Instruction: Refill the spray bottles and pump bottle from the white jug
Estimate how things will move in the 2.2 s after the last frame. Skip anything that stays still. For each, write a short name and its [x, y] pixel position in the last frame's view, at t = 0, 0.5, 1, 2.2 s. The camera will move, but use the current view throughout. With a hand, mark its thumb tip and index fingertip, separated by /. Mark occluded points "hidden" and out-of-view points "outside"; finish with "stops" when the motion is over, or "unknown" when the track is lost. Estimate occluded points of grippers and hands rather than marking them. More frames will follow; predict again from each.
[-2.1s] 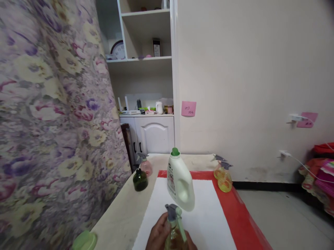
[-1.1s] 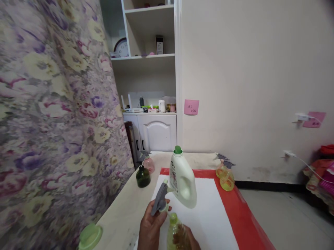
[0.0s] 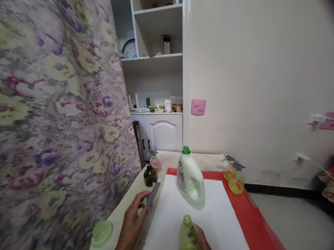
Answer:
yellow-green spray bottle: hidden hidden [187, 234] [178, 227]
grey trigger spray head: [152, 197] [154, 206] [154, 209] [153, 208]
left hand: [149, 204]/[151, 195] [147, 212]/[152, 208] [146, 219]/[153, 214] [148, 216]/[152, 206]

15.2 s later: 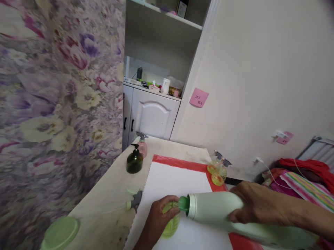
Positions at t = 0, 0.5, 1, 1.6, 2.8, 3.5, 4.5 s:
white jug with green spout: [235, 217] [235, 216] [236, 217] [236, 218] [236, 222] [218, 197] [191, 176]
left hand: [178, 209]/[180, 203] [178, 209]/[180, 204] [178, 209]/[180, 204] [179, 209]/[180, 203] [178, 208]/[179, 203] [175, 210]/[179, 199] [174, 236]/[167, 202]
right hand: [236, 220]/[238, 216] [235, 220]/[239, 217] [236, 220]/[239, 216] [236, 221]/[240, 217] [235, 222]/[237, 220] [230, 188]/[239, 205] [198, 179]/[198, 187]

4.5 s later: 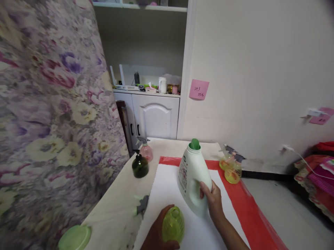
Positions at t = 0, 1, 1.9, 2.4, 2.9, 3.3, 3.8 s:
yellow-green spray bottle: [173, 225] [191, 231] [192, 233] [189, 230] [189, 230] [191, 231] [193, 236]
grey trigger spray head: [141, 206] [141, 206] [142, 206] [158, 192] [185, 193] [190, 193] [197, 209]
left hand: [177, 246]/[173, 207] outside/[184, 213] [132, 218]/[139, 210] [165, 210]/[162, 195] [197, 210]/[190, 194] [203, 213]/[195, 193] [204, 224]/[199, 213]
right hand: [201, 182]/[203, 190] [190, 247]/[197, 214] outside/[197, 218] [192, 249]/[196, 216] [190, 248]/[196, 215] outside/[196, 216] outside/[197, 217]

